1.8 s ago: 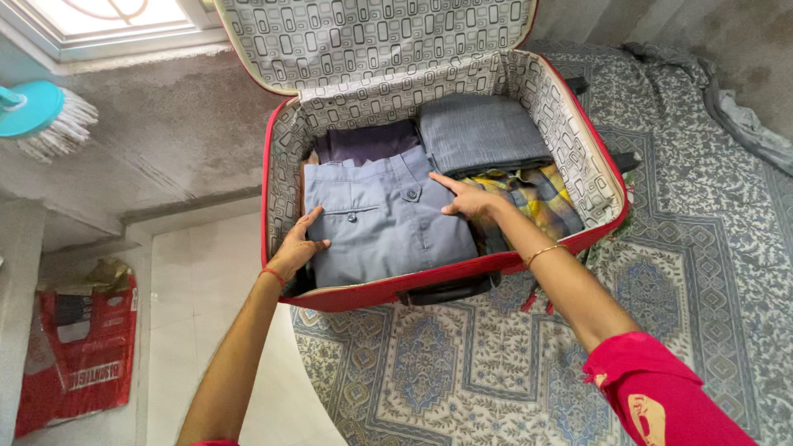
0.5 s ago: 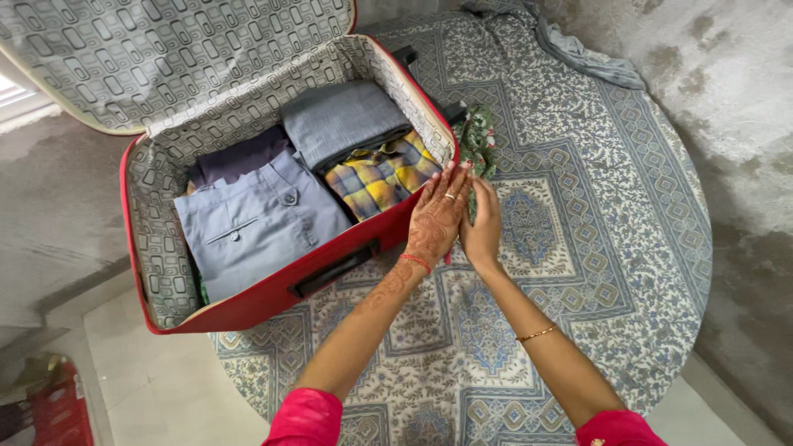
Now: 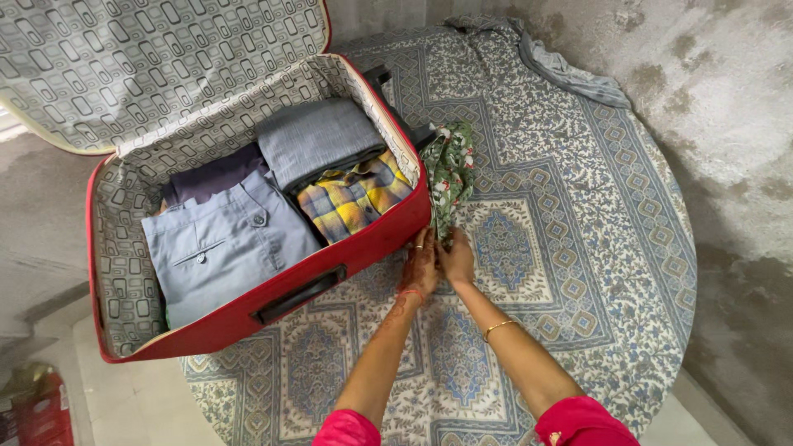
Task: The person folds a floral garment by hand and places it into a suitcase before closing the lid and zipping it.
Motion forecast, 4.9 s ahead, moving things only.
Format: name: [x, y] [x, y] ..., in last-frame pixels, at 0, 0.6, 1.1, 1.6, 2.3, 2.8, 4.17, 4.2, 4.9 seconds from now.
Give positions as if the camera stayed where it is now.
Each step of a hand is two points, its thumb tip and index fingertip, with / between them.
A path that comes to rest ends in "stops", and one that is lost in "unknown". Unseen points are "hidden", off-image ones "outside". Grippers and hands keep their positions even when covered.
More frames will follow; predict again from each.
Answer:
green floral garment: [450, 177] [451, 222] [447, 306] [443, 337] [449, 320] [432, 319] [413, 284] [413, 283] [403, 287]
left hand: [434, 253]/[430, 227] [420, 267]/[416, 258] [342, 335]/[333, 330] [356, 362]/[342, 347] [401, 270]/[367, 249] [495, 358]/[491, 333] [249, 371]/[210, 363] [264, 376]/[224, 371] [364, 335]/[362, 329]
right hand: [438, 242]/[450, 229] [496, 249]/[495, 253] [599, 287]/[592, 284] [585, 305]/[592, 288] [599, 219]/[597, 222] [528, 284]/[536, 259] [605, 209]/[611, 193] [594, 219]/[594, 204] [454, 298]/[443, 288]

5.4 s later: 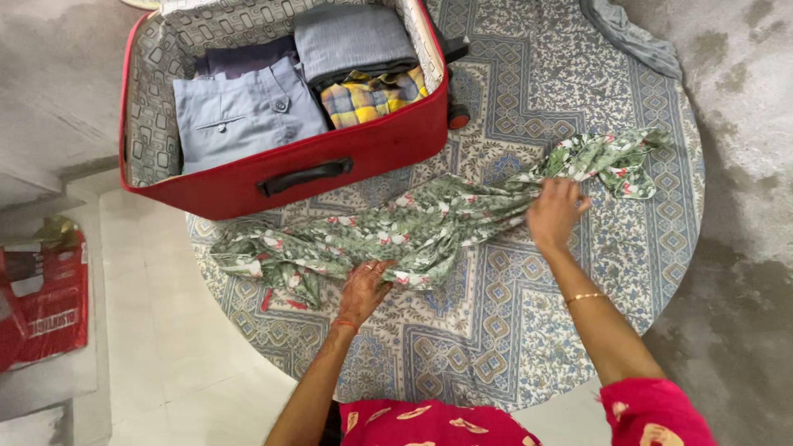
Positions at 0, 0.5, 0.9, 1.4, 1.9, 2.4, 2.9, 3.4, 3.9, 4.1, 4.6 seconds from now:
green floral garment: [421, 225] [420, 230] [451, 227] [444, 266] [434, 269] [416, 256] [412, 248] [425, 251] [429, 248] [454, 246] [448, 248]
left hand: [392, 284]/[390, 261] [393, 290]/[388, 268] [314, 272]/[297, 254] [313, 357]/[320, 342] [299, 284]/[281, 272] [254, 239]/[249, 234] [272, 233]/[259, 211] [295, 309]/[263, 314] [274, 304]/[279, 296] [329, 274]/[335, 259] [395, 293]/[377, 286]
right hand: [536, 204]/[542, 187] [435, 284]/[424, 276] [517, 244]/[508, 247] [559, 285]/[544, 278] [446, 231]/[438, 220] [467, 183]/[473, 181] [455, 172]/[460, 153] [368, 327]/[355, 313] [384, 327]/[379, 324] [394, 331]/[388, 327] [490, 289]/[492, 280]

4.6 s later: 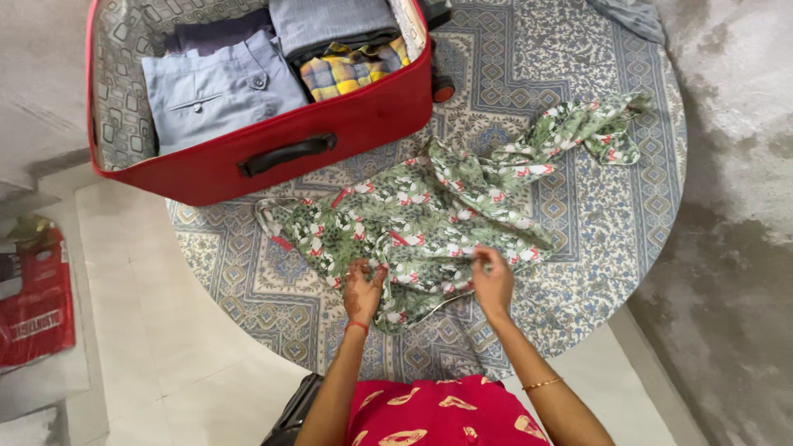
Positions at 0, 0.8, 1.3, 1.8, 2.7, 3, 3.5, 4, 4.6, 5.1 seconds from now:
green floral garment: [434, 223] [438, 209] [436, 208] [443, 211] [445, 213] [455, 210] [432, 216] [428, 221] [417, 227] [414, 225]
left hand: [384, 271]/[365, 265] [457, 287]/[441, 264] [418, 273]/[416, 271] [304, 261]/[297, 261] [444, 260]/[444, 248] [403, 262]/[405, 250] [453, 280]/[431, 237] [454, 282]/[456, 278] [410, 262]/[411, 248] [447, 268]/[431, 232]
right hand: [477, 261]/[479, 251] [448, 260]/[449, 262] [459, 248]/[459, 252] [566, 216]/[559, 205] [499, 237]/[495, 214] [563, 221]/[557, 207] [480, 234]/[499, 203] [514, 231]/[529, 212] [460, 232]/[456, 208] [455, 254]/[444, 225]

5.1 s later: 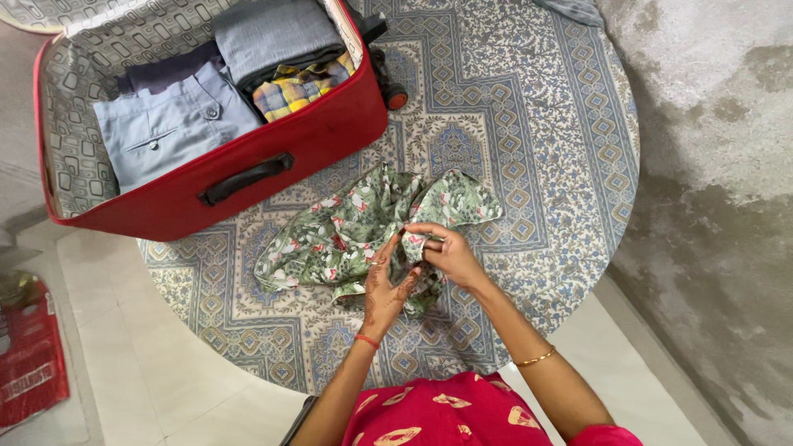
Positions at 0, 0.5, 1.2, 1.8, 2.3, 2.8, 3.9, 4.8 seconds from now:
green floral garment: [378, 233] [376, 233] [376, 234] [375, 233] [370, 236] [373, 236] [386, 230] [396, 220]
left hand: [415, 271]/[394, 238] [380, 268]/[387, 259] [396, 260]/[385, 233] [377, 262]/[378, 255] [368, 259]/[367, 251] [377, 260]/[374, 246] [286, 286]/[250, 255] [150, 273]/[174, 268]
right hand: [421, 256]/[407, 229] [407, 256]/[411, 246] [458, 256]/[451, 236] [410, 280]/[413, 274] [402, 278]/[409, 271] [399, 275]/[407, 259] [498, 177]/[495, 171] [606, 156]/[608, 154]

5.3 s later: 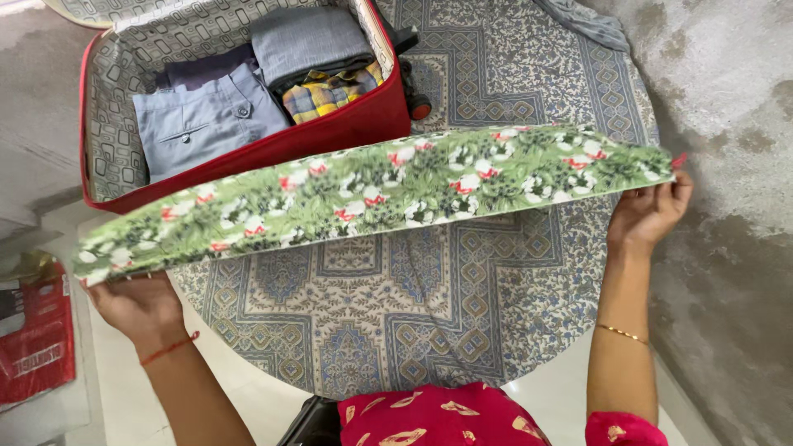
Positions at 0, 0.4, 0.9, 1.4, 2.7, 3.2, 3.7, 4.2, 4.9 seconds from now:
green floral garment: [384, 192] [403, 222] [405, 238] [401, 237] [402, 239] [401, 240] [406, 235] stops
left hand: [83, 272]/[91, 241] [194, 332]/[190, 325] [226, 350]/[214, 345] [234, 353]/[224, 349] [233, 380]/[231, 373] [223, 368]/[218, 363] [217, 341]/[215, 333] [216, 313]/[216, 305] [265, 294]/[260, 282]
right hand: [666, 175]/[670, 171] [610, 241]/[616, 235] [601, 272]/[601, 264] [461, 293]/[453, 286] [403, 317]/[392, 307] [400, 319]/[391, 309] [401, 319]/[398, 312] [402, 328]/[398, 319] [402, 327]/[395, 323]

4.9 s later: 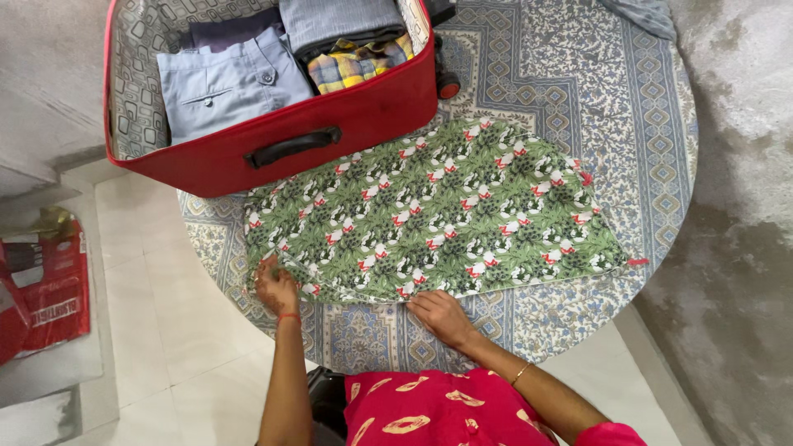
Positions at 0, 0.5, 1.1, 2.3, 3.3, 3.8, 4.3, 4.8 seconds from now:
green floral garment: [428, 217] [432, 218] [436, 215] [472, 203] [450, 198] stops
left hand: [278, 267]/[273, 254] [271, 263]/[277, 253] [251, 239]/[257, 224] [488, 237]/[494, 226] [482, 222]/[481, 212] [475, 221]/[466, 208] [461, 194]/[456, 182] [421, 148]/[410, 137]
right hand: [414, 310]/[407, 306] [415, 313]/[410, 306] [413, 315]/[407, 300] [609, 256]/[625, 267] [490, 224]/[493, 219] [474, 232]/[477, 217] [450, 278]/[449, 264] [420, 307]/[432, 291]

